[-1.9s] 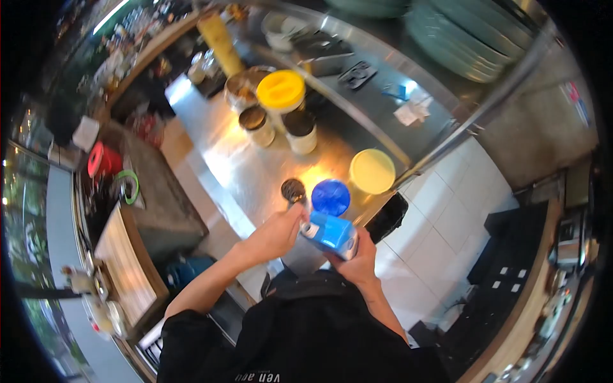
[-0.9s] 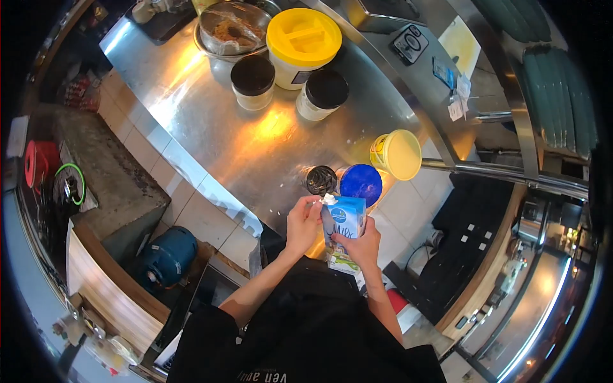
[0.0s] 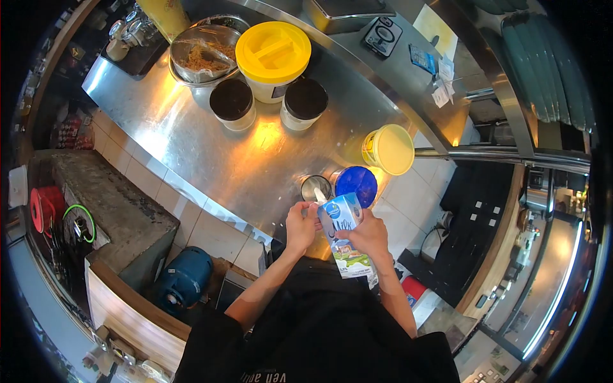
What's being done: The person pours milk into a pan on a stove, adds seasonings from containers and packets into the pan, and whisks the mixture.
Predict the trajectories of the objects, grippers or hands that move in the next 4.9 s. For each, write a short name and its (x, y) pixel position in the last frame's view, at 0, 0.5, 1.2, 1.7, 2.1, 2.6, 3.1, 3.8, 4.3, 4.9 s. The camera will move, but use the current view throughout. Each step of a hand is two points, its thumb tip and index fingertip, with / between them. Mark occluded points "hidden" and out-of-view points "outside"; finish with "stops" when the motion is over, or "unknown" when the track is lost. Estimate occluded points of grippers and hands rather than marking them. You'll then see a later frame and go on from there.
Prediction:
blue and white milk carton: (347, 236) (346, 234) (343, 237) (336, 233) (361, 245) (419, 276) (421, 237) outside outside outside
small glass cup: (315, 189) (315, 189) (315, 189) (315, 189) (314, 189) (349, 117) hidden hidden hidden hidden
left hand: (314, 204)/(315, 206) (312, 203)/(315, 205) (314, 203)/(316, 205) (318, 212)/(318, 211) (312, 205)/(299, 177) (348, 135)/(345, 112) (337, 163)/(334, 149) outside outside outside
right hand: (339, 234)/(361, 219) (340, 233)/(361, 219) (339, 237)/(360, 221) (330, 239)/(351, 227) (353, 255)/(371, 243) (411, 277)/(421, 280) (417, 243)/(430, 234) (322, 375)/(296, 378) outside outside

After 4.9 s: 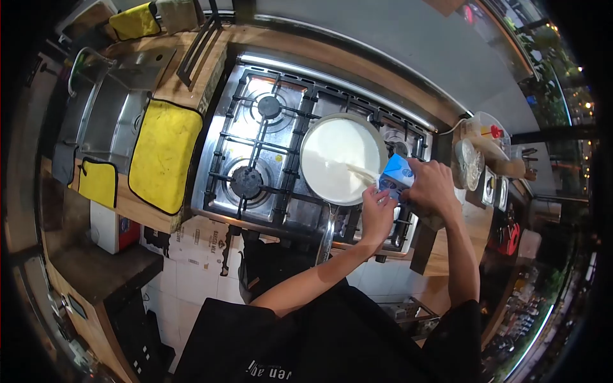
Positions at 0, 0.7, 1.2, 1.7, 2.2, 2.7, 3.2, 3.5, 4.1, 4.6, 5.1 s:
blue and white milk carton: (404, 180) (398, 168) (390, 166) (390, 164) (392, 164) (388, 225) (312, 356) outside hidden hidden hidden
left hand: (394, 199)/(376, 187) (396, 192)/(380, 183) (389, 186)/(385, 181) (392, 180)/(392, 174) (393, 179)/(396, 173) (372, 221)/(370, 197) (288, 307)/(291, 302) (295, 322)/(297, 316) (260, 341)/(262, 332) (220, 299)/(220, 289) (195, 272)/(191, 261)
right hand: (409, 193)/(413, 167) (410, 174)/(402, 159) (401, 168)/(393, 155) (398, 164)/(394, 152) (397, 165)/(395, 153) (389, 223)/(408, 223) (306, 358)/(307, 363) outside (275, 344)/(275, 341) (318, 264)/(340, 258) (336, 246)/(339, 238)

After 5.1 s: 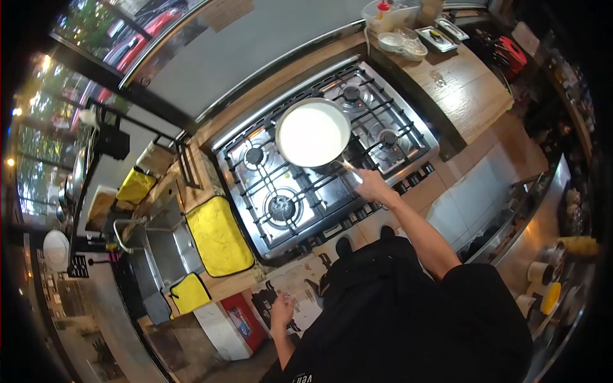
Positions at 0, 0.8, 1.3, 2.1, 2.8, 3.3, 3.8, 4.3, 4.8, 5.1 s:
white three-bowl seasoning dish: (402, 44) (402, 44) (402, 44) (402, 44) (400, 45) (412, 54) (443, 77) stops
clear plastic wrap: hidden hidden hidden (447, 46) (418, 36) (426, 41) (453, 64) (457, 73) stops
left hand: (293, 298)/(287, 293) (310, 284)/(304, 278) (302, 282)/(297, 276) (432, 209)/(429, 204) (407, 49)/(405, 58) (425, 62)/(425, 67) (467, 86)/(464, 87) (455, 76)/(451, 70) (444, 77)/(443, 76) (449, 82)/(448, 77)
right hand: (362, 185)/(361, 180) (354, 195)/(355, 189) (354, 198)/(355, 191) (448, 253)/(447, 256) (514, 194)/(513, 197) (468, 60)/(467, 60) (455, 77)/(457, 78) (452, 53)/(452, 53) (465, 70)/(464, 66) (459, 69)/(457, 69)

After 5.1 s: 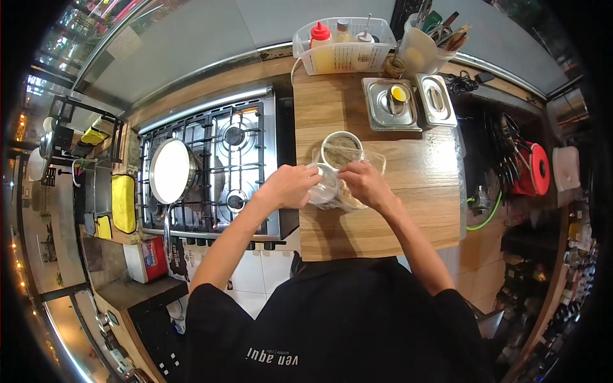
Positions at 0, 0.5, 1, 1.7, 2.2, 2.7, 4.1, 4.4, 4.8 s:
clear plastic wrap: (343, 176) (325, 181) (327, 183) (332, 183) (344, 177) stops
gray cloth: hidden hidden hidden (309, 291) (295, 297) (301, 280) (216, 350) (226, 345) (212, 330)
left hand: (304, 191)/(311, 183) (308, 193)/(310, 183) (267, 264)/(262, 252) (304, 302)/(302, 301) (302, 291)/(293, 283) (276, 296)/(273, 293) (222, 347)/(229, 343) (239, 351)/(239, 352) (210, 327)/(212, 326)
right hand: (349, 178)/(344, 177) (330, 187)/(326, 181) (323, 194)/(315, 184) (333, 183)/(320, 179) (412, 235)/(415, 245) (412, 270)/(412, 277) (211, 349)/(211, 345) (197, 337)/(194, 334) (180, 344)/(182, 342)

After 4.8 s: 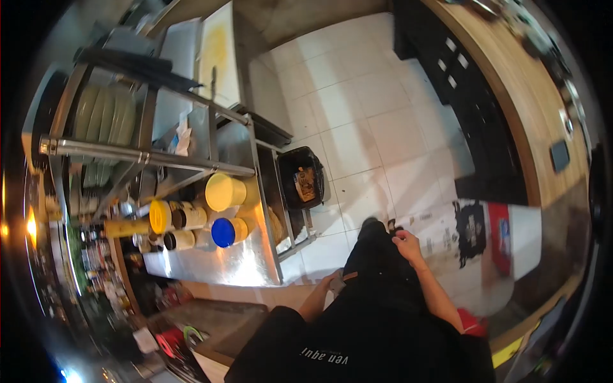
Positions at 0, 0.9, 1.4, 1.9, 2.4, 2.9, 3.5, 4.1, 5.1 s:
gray cloth: (335, 283) hidden hidden (404, 260) (406, 303) hidden hidden hidden (332, 271)
left hand: (347, 274)/(349, 268) (404, 215)/(404, 213) (432, 248)/(429, 251) (394, 290)/(386, 293) (394, 342)/(393, 347) (404, 322)/(410, 317) (324, 343)/(326, 337) (305, 336)/(308, 331) (314, 339)/(316, 334)
right hand: (394, 237)/(398, 232) (470, 156)/(468, 157) (464, 124)/(461, 127) (379, 297)/(387, 298) (355, 334)/(356, 331) outside outside outside outside

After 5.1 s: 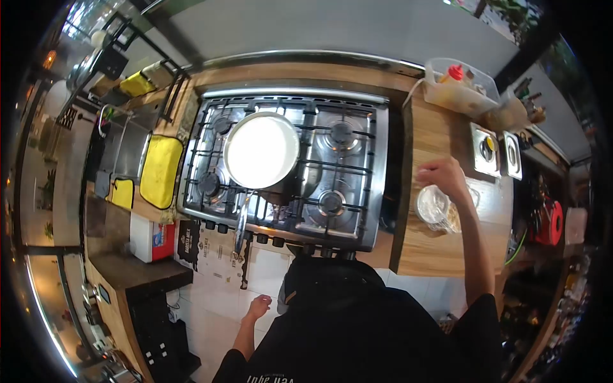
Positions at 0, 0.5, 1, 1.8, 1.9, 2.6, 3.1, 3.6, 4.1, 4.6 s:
left hand: (270, 300)/(270, 300) (248, 301)/(251, 301) (245, 303)/(248, 303) (255, 308)/(258, 307) (253, 306)/(256, 304) (241, 294)/(243, 294) (256, 296)/(255, 295) (264, 275)/(265, 275) (272, 310)/(272, 313) (273, 298)/(274, 298)
right hand: (419, 175)/(418, 172) (253, 145)/(252, 138) (243, 142)/(243, 140) (230, 119)/(230, 116) (244, 123)/(243, 119) (249, 119)/(250, 115) (437, 167)/(435, 164) (454, 198)/(453, 193) (464, 201)/(462, 199) (453, 214)/(453, 214)

